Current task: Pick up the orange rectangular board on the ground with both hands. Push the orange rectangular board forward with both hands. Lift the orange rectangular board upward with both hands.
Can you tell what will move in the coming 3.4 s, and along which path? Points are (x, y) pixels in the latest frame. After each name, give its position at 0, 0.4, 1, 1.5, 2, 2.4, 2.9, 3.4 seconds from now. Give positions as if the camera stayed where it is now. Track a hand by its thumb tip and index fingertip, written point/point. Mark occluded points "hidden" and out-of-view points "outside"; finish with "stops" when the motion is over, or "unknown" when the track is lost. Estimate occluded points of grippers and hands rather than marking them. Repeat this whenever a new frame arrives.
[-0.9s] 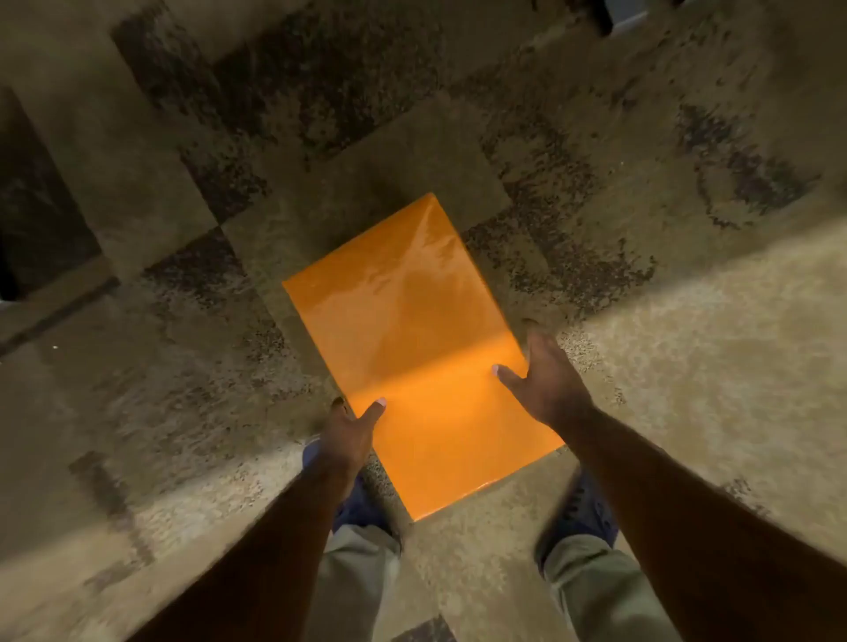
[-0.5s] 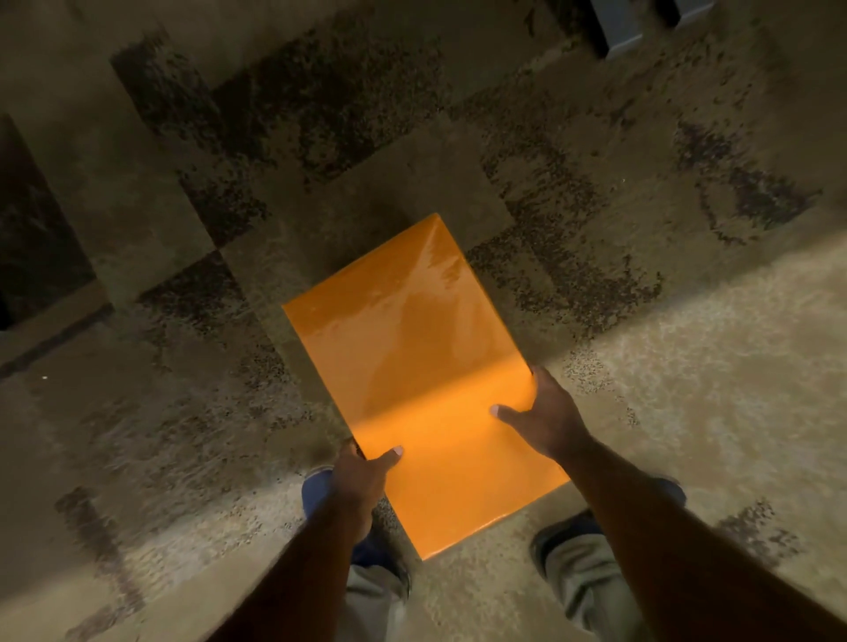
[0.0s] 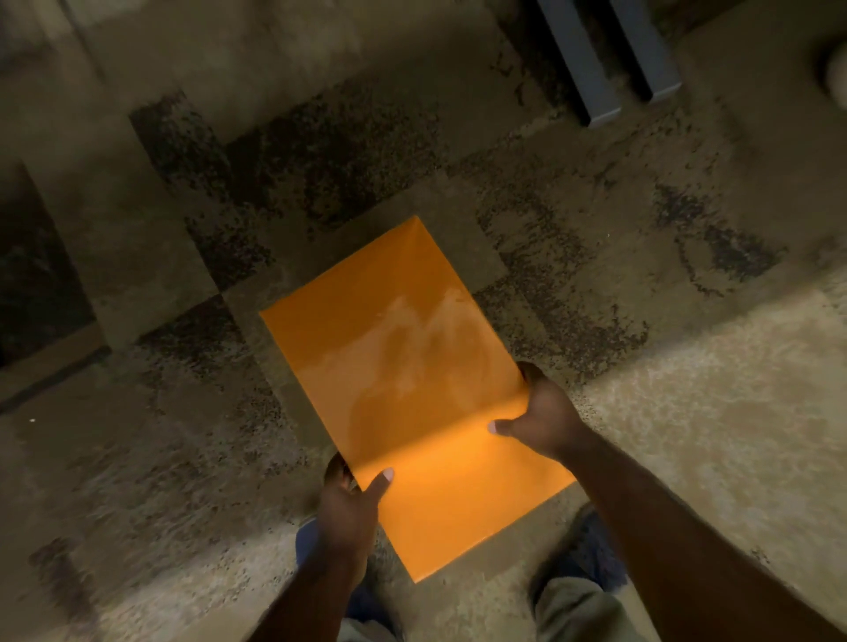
orange rectangular board: (417, 397) (448, 280) (484, 257) (483, 250) (483, 250) (483, 250) (479, 255) (491, 221)
left hand: (390, 469)/(362, 444) (418, 347)/(385, 327) (459, 330)/(418, 307) (487, 379)/(411, 343) (493, 379)/(427, 284) (452, 369)/(391, 317) (458, 315)/(405, 310) (487, 279)/(418, 258)
right hand: (489, 425)/(506, 368) (511, 314)/(534, 266) (533, 295)/(566, 247) (558, 338)/(576, 256) (570, 345)/(558, 243) (574, 300)/(595, 233) (534, 275)/(552, 236) (540, 229)/(554, 189)

